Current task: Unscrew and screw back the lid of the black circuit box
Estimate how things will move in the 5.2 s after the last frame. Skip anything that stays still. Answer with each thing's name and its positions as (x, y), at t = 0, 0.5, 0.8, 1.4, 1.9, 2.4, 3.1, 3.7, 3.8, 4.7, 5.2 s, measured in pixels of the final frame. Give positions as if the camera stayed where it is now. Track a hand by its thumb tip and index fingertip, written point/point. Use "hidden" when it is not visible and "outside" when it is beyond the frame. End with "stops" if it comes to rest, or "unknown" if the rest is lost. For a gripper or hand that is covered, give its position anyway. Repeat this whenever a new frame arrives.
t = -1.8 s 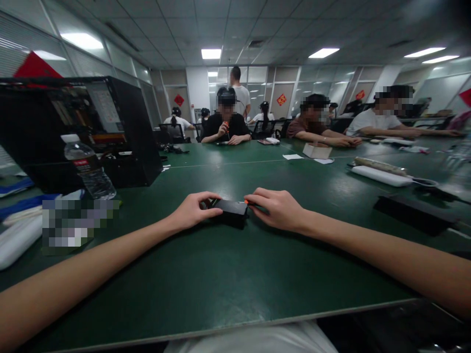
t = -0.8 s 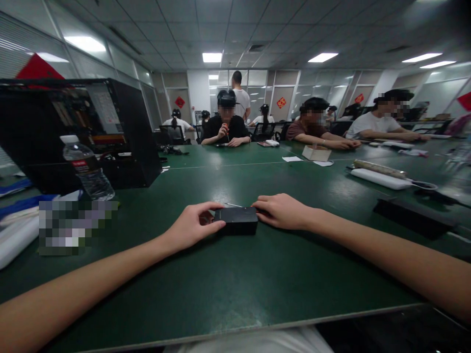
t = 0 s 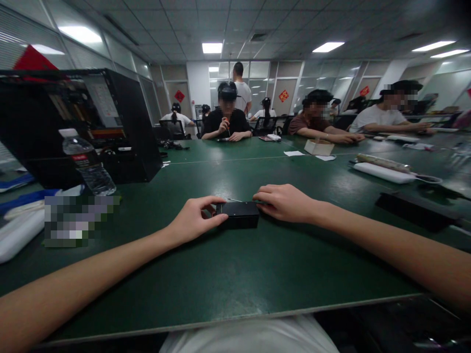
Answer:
left hand: (229, 216)/(227, 205) (229, 216)/(227, 205) (226, 219)/(226, 204) (225, 218)/(225, 205) (224, 218)/(225, 205) (225, 218)/(225, 204) (225, 217)/(225, 205) (226, 218)/(226, 204) (226, 218)/(227, 204) (224, 206)/(227, 206) (224, 202)/(225, 210)
right hand: (260, 206)/(254, 203) (253, 216)/(247, 205) (253, 216)/(247, 207) (254, 213)/(247, 204) (254, 215)/(247, 206) (254, 215)/(247, 206) (253, 216)/(247, 207) (255, 216)/(247, 207) (255, 216)/(247, 208) (256, 202)/(252, 206) (254, 201)/(251, 203)

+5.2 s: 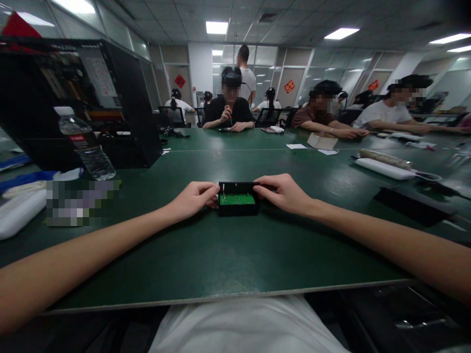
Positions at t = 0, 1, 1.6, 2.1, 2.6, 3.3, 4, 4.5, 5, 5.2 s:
right hand: (255, 188)/(252, 192) (253, 191)/(249, 189) (254, 193)/(250, 191) (254, 193)/(250, 191) (254, 193)/(252, 192) (254, 194)/(256, 196) (255, 193)/(259, 199) stops

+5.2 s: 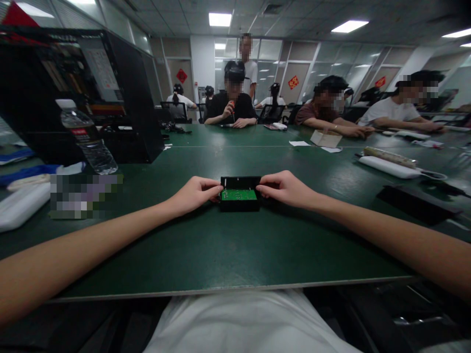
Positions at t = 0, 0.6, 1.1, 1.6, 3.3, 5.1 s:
black box base with green circuit board: (239, 201) (239, 201) (239, 201) (239, 201) hidden (369, 179)
flat black box lid: (240, 182) (239, 182) (240, 182) (240, 182) (235, 179) (365, 164)
left hand: (225, 190)/(230, 191) (226, 190)/(230, 192) (226, 189)/(230, 191) (226, 189)/(231, 188) (225, 182)/(225, 185) (235, 204)/(242, 206)

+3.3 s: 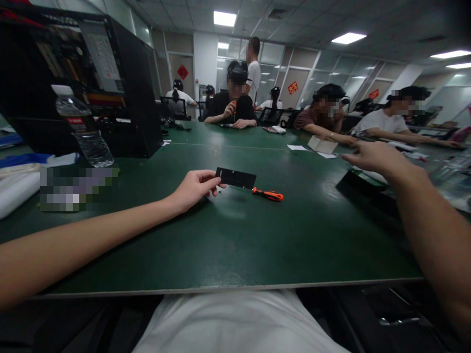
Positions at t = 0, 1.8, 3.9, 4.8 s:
flat black box lid: (236, 178) (364, 171) (366, 175) (361, 177)
left hand: (226, 180)/(226, 184) (235, 203)/(242, 206) (235, 206)/(242, 210) (234, 207)/(242, 211)

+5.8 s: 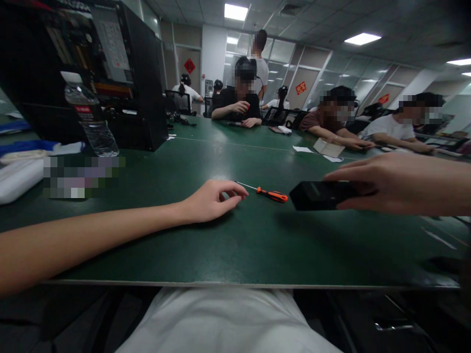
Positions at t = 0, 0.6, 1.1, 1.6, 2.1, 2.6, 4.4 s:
orange and black screwdriver: (266, 193) (266, 193) (266, 192) (278, 168) (276, 159) (273, 160) (287, 188)
closed black circuit box: (327, 195) (246, 199) stops
left hand: (241, 200)/(248, 198) (241, 204)/(248, 189) (240, 196)/(248, 194) (243, 220)/(261, 211) (245, 216)/(257, 211) (242, 211)/(254, 209) (241, 210)/(254, 208)
right hand: (337, 203)/(323, 187) (257, 198)/(264, 192) (278, 201)/(278, 199) (279, 165)/(283, 162) (278, 147)/(278, 136) (276, 151)/(274, 143) (285, 187)/(282, 185)

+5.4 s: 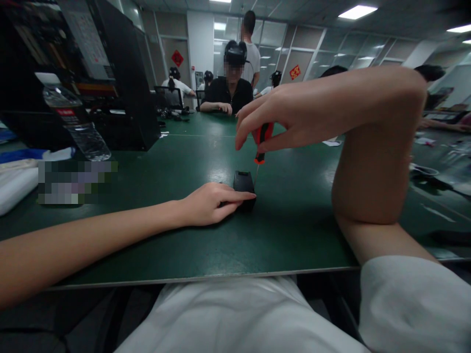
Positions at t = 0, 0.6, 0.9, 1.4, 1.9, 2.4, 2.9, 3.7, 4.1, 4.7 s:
orange and black screwdriver: (261, 153) (258, 155) (261, 154) (248, 148) (248, 149) stops
right hand: (248, 158)/(239, 150) (252, 152)/(245, 146) (258, 150)/(247, 144) (252, 134)/(241, 137) (248, 136)/(238, 135) (243, 139)/(236, 141) (249, 134)/(236, 140) (242, 145)/(227, 144) (239, 145)/(227, 142) (239, 138)/(225, 144)

